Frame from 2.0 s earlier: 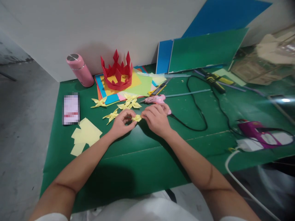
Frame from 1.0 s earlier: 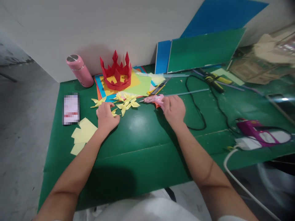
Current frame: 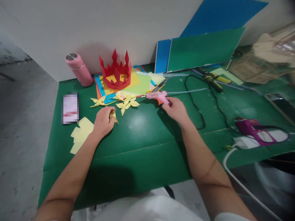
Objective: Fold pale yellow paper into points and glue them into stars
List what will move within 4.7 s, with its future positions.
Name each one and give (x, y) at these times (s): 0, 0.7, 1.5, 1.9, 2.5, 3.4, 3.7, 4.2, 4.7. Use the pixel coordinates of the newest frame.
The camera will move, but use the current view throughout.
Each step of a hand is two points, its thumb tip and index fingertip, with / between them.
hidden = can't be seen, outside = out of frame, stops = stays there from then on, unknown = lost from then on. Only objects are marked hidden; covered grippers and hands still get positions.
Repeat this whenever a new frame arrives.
pink hot glue gun: (159, 96) (161, 91) (162, 91) (159, 93) (159, 94) (158, 99) (154, 105) stops
pale yellow paper star: (113, 115) (112, 114) (111, 113) (116, 112) (120, 119) (130, 114) (130, 117) stops
left hand: (112, 117)/(116, 112) (115, 116)/(111, 112) (112, 113)/(108, 111) (116, 112)/(115, 113) (120, 119)/(118, 117) (132, 116)/(128, 117) (130, 117)/(126, 114) stops
right hand: (162, 105)/(161, 102) (161, 103)/(162, 96) (160, 103)/(164, 96) (155, 103)/(161, 97) (157, 101)/(160, 101) (149, 109)/(158, 99) (148, 111)/(154, 106) (149, 111)/(156, 111) (152, 110)/(160, 112)

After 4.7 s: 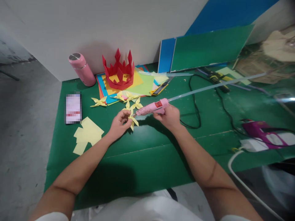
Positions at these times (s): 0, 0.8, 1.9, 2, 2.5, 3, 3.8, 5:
pink hot glue gun: (156, 107) (158, 106) (163, 94) (164, 95) (159, 100) stops
pale yellow paper star: (133, 118) (133, 119) (131, 117) (131, 117) (132, 118) (133, 120) (134, 123) (132, 126)
left hand: (132, 119)/(130, 114) (133, 120)/(131, 114) (130, 119)/(129, 114) (130, 118)/(129, 114) (130, 119)/(130, 116) (133, 121)/(134, 118) (134, 126)/(134, 119) (133, 130)/(136, 123)
right hand: (155, 111)/(164, 113) (158, 110)/(164, 112) (164, 98)/(167, 105) (164, 98)/(167, 105) (158, 103)/(162, 103) (138, 124)/(137, 123) (139, 121)/(137, 120) (137, 124)/(136, 125)

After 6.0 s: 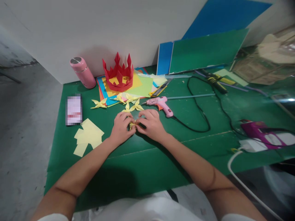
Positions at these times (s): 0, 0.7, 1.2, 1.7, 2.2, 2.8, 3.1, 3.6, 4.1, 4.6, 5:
left hand: (133, 125)/(134, 124) (130, 123)/(132, 118) (130, 126)/(134, 121) (130, 128)/(134, 123) (130, 129)/(135, 124) (136, 126)/(134, 119) (133, 127)/(135, 122) (133, 126)/(133, 125) (132, 126)/(132, 125) (132, 120)/(132, 122) (131, 119)/(131, 118)
right hand: (136, 123)/(138, 124) (138, 122)/(137, 115) (138, 122)/(135, 121) (137, 123)/(134, 125) (137, 124)/(136, 125) (140, 119)/(138, 120) (139, 119)/(138, 121) (136, 121)/(137, 123) (139, 119)/(138, 120) (144, 116)/(141, 111) (134, 128)/(136, 116)

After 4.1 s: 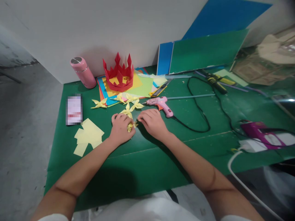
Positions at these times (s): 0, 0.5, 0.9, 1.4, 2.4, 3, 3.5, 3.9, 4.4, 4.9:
pale yellow paper star: (132, 126) (133, 122) (133, 120) (134, 121) (134, 122) (134, 121) (134, 123) (135, 121) (135, 122) (128, 112)
left hand: (132, 126)/(133, 125) (132, 120)/(132, 122) (132, 119)/(132, 118) (133, 121)/(132, 118) (132, 120)/(131, 119) (131, 120)/(129, 118) (131, 120)/(131, 120) (132, 120)/(132, 119) (133, 120)/(132, 120) (124, 112)/(123, 112)
right hand: (139, 119)/(138, 120) (144, 116)/(141, 111) (135, 128)/(136, 116) (137, 123)/(137, 118) (136, 124)/(135, 119) (136, 123)/(136, 119) (136, 124)/(135, 120) (136, 123)/(136, 119) (137, 123)/(135, 119) (150, 110)/(152, 105)

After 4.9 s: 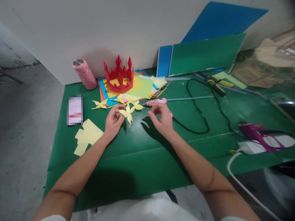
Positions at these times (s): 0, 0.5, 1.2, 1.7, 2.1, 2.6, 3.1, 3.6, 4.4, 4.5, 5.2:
pink hot glue gun: (159, 103) (160, 104) (161, 103) (164, 95) (165, 95) (160, 98) (157, 103) (154, 107) (155, 107) (156, 107) (157, 105)
pale yellow paper star: (100, 105) (100, 105) (103, 105) (115, 113) (117, 114) (125, 112) (130, 113) stops
left hand: (124, 113)/(123, 113) (114, 99)/(115, 100) (100, 108)/(102, 102) (109, 111)/(116, 107) (115, 117)/(116, 113) (125, 115)/(122, 110) (130, 117)/(126, 113) (132, 119)/(129, 115) stops
right hand: (149, 112)/(151, 106) (167, 100)/(170, 102) (165, 111)/(166, 108) (164, 106)/(165, 102) (163, 107)/(164, 100) (159, 110)/(159, 105) (150, 111)/(156, 106) (150, 113)/(155, 108) (155, 113)/(160, 114) (156, 113)/(159, 113) (155, 110)/(160, 111)

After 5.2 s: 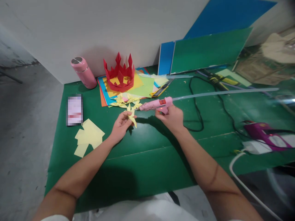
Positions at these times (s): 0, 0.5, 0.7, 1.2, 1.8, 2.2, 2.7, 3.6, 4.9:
pink hot glue gun: (159, 104) (177, 91) (174, 95) (170, 94) (173, 95) (192, 92) (190, 97) stops
pale yellow paper star: (132, 116) (133, 116) (133, 116) (134, 117) (135, 117) (134, 117) (134, 118) (133, 121) (135, 123)
left hand: (133, 119)/(131, 115) (132, 119)/(131, 115) (132, 119)/(131, 115) (134, 119)/(133, 115) (134, 120)/(133, 116) (134, 120)/(132, 116) (134, 120)/(132, 116) (133, 123)/(136, 118) (136, 126)/(137, 117)
right hand: (157, 110)/(162, 110) (172, 97)/(178, 98) (173, 98)/(177, 101) (174, 96)/(175, 99) (174, 104)/(177, 97) (188, 104)/(191, 97) (146, 117)/(151, 106) (139, 122)/(135, 118) (138, 123)/(139, 123)

